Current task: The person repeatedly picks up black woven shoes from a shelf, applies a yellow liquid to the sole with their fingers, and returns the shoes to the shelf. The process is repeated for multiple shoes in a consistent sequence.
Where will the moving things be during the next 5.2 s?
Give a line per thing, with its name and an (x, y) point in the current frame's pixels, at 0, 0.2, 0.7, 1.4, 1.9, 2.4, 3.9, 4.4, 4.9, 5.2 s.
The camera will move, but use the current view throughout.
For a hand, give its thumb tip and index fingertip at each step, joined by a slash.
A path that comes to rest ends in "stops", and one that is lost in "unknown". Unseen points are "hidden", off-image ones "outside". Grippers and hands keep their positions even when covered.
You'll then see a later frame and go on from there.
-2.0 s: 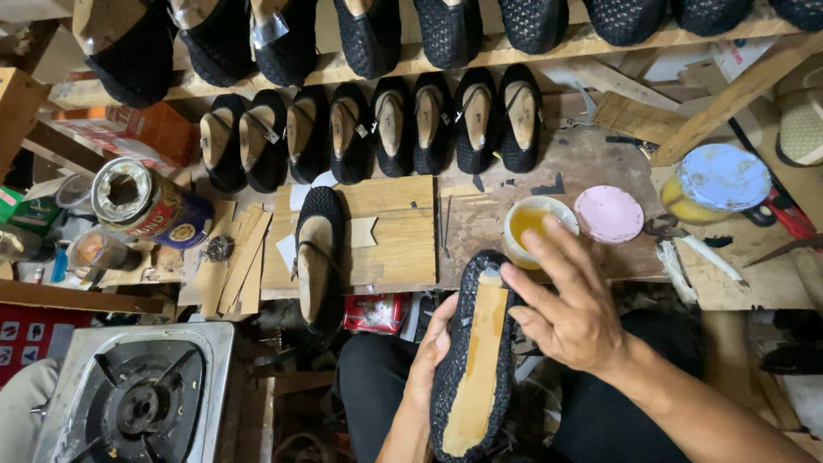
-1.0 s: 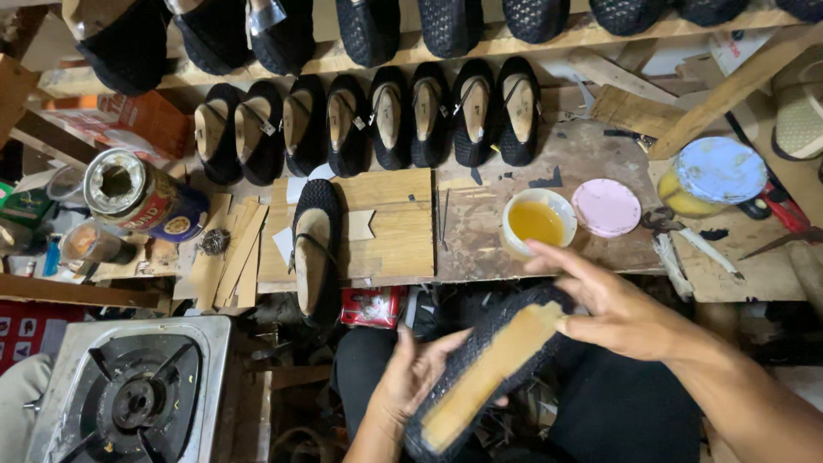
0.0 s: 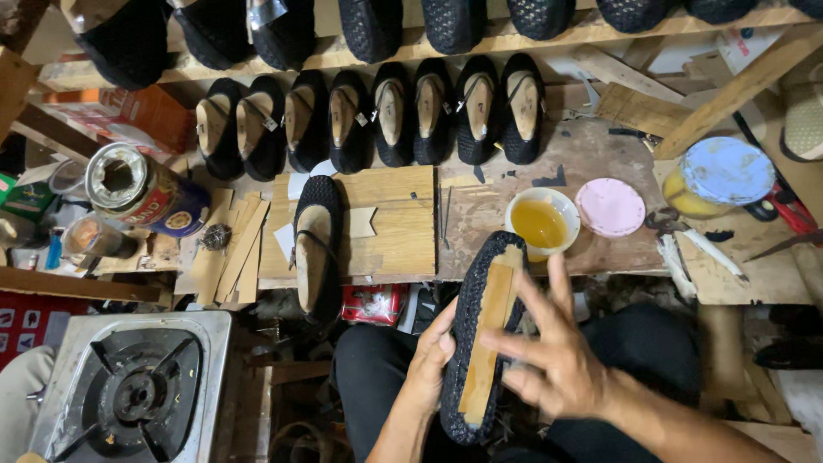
black woven shoe on wooden last: (484, 337) (487, 342) (488, 337) (470, 332) (484, 327) (477, 314) (487, 301) (498, 331) (463, 295) (468, 263)
left hand: (446, 339)/(471, 293) (455, 343)/(476, 295) (458, 325)/(479, 285) (428, 327)/(463, 288) (442, 327)/(478, 286) (440, 313)/(473, 273) (458, 284)/(484, 250) (456, 328)/(487, 278) (427, 298)/(446, 253) (456, 294)/(422, 241)
right hand: (517, 366)/(489, 328) (522, 326)/(501, 287) (497, 369)/(475, 342) (537, 252)/(546, 224) (540, 307)/(507, 280) (513, 349)/(485, 316) (505, 418)/(481, 392) (542, 292)/(524, 256) (515, 387)/(505, 329) (506, 362)/(548, 269)

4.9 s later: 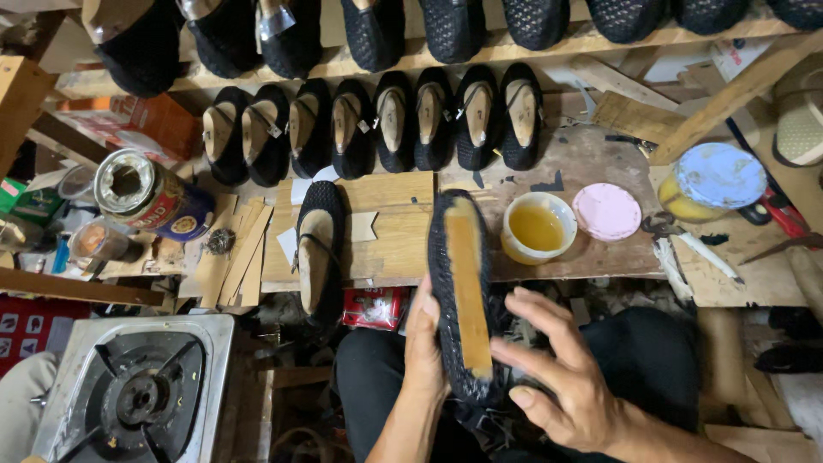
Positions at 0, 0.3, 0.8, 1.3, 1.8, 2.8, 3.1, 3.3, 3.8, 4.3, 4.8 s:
black woven shoe on wooden last: (463, 296) (466, 265) (583, 146) (617, 100) (627, 105) stops
black woven shoe on wooden last: (519, 116) (519, 116) (519, 116) (519, 116) (519, 116) (525, 118) (545, 112) (573, 116) (449, 295) (456, 339) (482, 319)
left hand: (428, 299)/(448, 257) (456, 295)/(424, 246) (432, 250)/(422, 224) (434, 254)/(426, 235) (436, 255)/(431, 238) (432, 302)/(428, 276) (436, 323)/(433, 302) (444, 315)/(443, 292) (429, 302)/(415, 256) (427, 336)/(447, 297) (451, 310)/(470, 263)
right hand: (513, 386)/(503, 329) (505, 363)/(547, 274) (609, 199)/(666, 154) (618, 88)/(680, 75) (645, 97)/(700, 101) (515, 124)/(566, 81) (543, 118)/(587, 77) (577, 133)/(608, 83) (525, 322)/(521, 275) (528, 265)/(541, 227) (531, 396)/(497, 349)

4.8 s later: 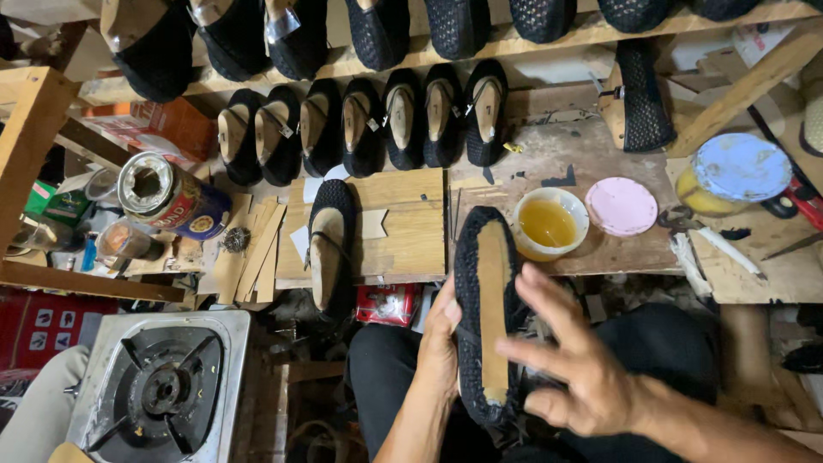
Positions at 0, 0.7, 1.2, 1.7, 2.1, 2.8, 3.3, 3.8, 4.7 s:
black woven shoe on wooden last: (489, 315) (496, 312) (470, 307) (496, 284) (499, 293) (502, 299) (502, 301) (494, 304) (480, 332)
left hand: (457, 306)/(477, 259) (462, 297)/(477, 273) (440, 308)/(463, 266) (468, 290)/(478, 246) (471, 288)/(486, 249) (472, 284)/(504, 254) (479, 292)/(498, 256) (451, 312)/(479, 263) (443, 298)/(477, 266)
right hand: (537, 393)/(504, 346) (528, 396)/(498, 365) (530, 252)/(546, 221) (517, 406)/(489, 358) (513, 388)/(486, 351) (499, 403)/(480, 379) (517, 420)/(489, 389) (520, 356)/(504, 332) (549, 317)/(532, 302)

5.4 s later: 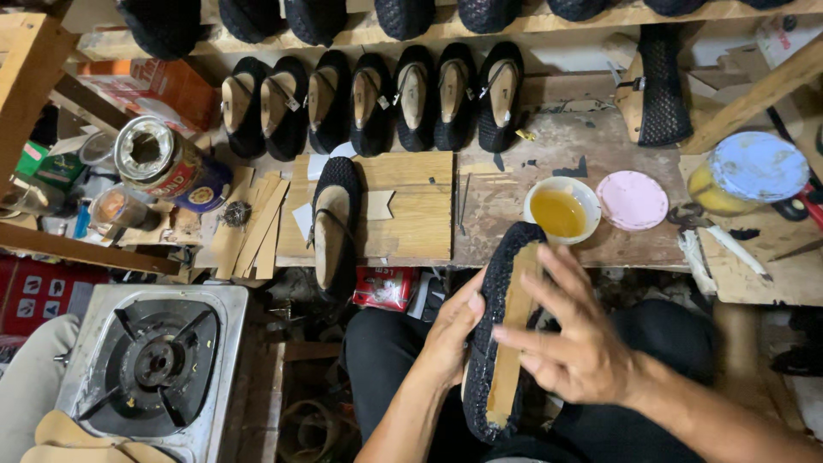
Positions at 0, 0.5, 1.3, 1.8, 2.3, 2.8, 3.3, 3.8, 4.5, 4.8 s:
black woven shoe on wooden last: (503, 332) (475, 329) (506, 337) (509, 344) (493, 332) (486, 333) (511, 341) (510, 343) (504, 346) (492, 336)
left hand: (478, 299)/(501, 264) (437, 281)/(460, 252) (479, 280)/(507, 252) (486, 290)/(512, 255) (456, 294)/(471, 254) (446, 297)/(470, 259) (482, 309)/(500, 262) (489, 318)/(500, 262) (482, 311)/(496, 264) (456, 301)/(479, 259)
right hand: (524, 359)/(500, 336) (543, 256)/(561, 221) (519, 374)/(494, 332) (528, 344)/(507, 323) (552, 277)/(546, 260) (556, 238)/(569, 224) (518, 327)/(506, 268) (524, 313)/(509, 288) (524, 363)/(505, 334) (542, 253)/(551, 216)

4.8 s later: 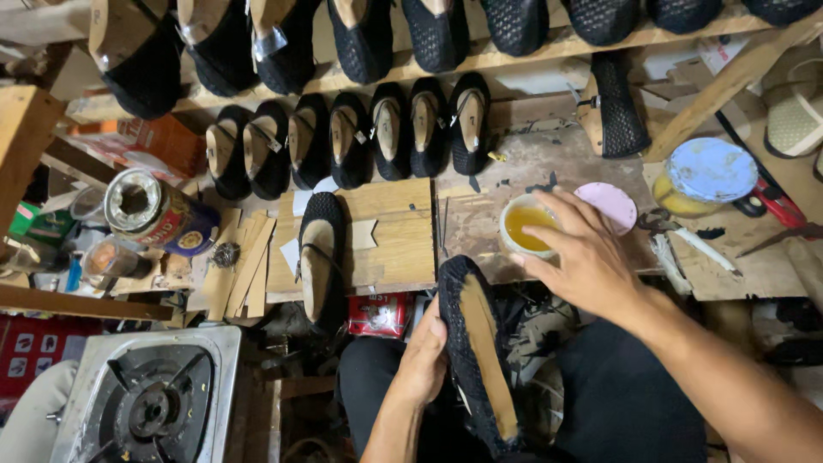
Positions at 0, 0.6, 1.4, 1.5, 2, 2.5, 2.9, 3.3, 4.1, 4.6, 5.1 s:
black woven shoe on wooden last: (478, 354) (495, 349) (488, 351) (488, 351) (487, 352) (485, 345) (448, 320) (455, 328) (458, 289) (468, 291) (471, 301)
left hand: (438, 322)/(461, 278) (476, 348)/(472, 287) (487, 358)/(472, 291) (486, 358)/(470, 291) (487, 358)/(475, 293) (463, 343)/(458, 287) (353, 312)/(405, 279) (391, 324)/(440, 288) (428, 295)/(437, 258) (439, 292)/(446, 262) (436, 292)/(449, 269)
right hand: (519, 268)/(524, 232) (524, 328)/(501, 295) (505, 331)/(488, 300) (508, 327)/(491, 297) (501, 333)/(486, 303) (516, 338)/(500, 311) (556, 322)/(523, 282) (527, 249)/(531, 222) (540, 279)/(530, 289) (479, 385)/(451, 354) (487, 396)/(462, 374)

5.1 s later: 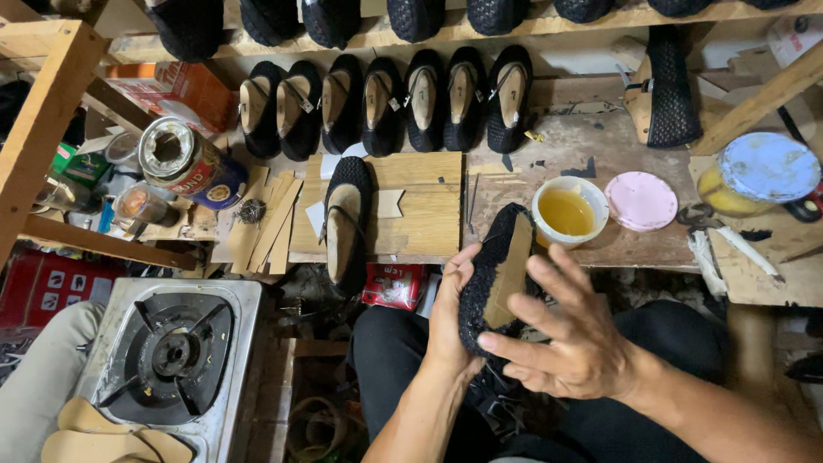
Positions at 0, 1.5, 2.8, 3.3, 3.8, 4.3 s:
black woven shoe on wooden last: (496, 280) (497, 269) (502, 252) (517, 249) (519, 256) (498, 268)
left hand: (462, 268)/(477, 246) (464, 273)/(475, 235) (467, 252)/(476, 217) (487, 255)/(496, 217) (491, 267)/(500, 231) (478, 276)/(473, 239)
right hand: (508, 374)/(485, 350) (548, 248)/(566, 208) (575, 254)/(574, 259) (536, 339)/(511, 285) (539, 313)/(517, 290) (552, 237)/(573, 199)

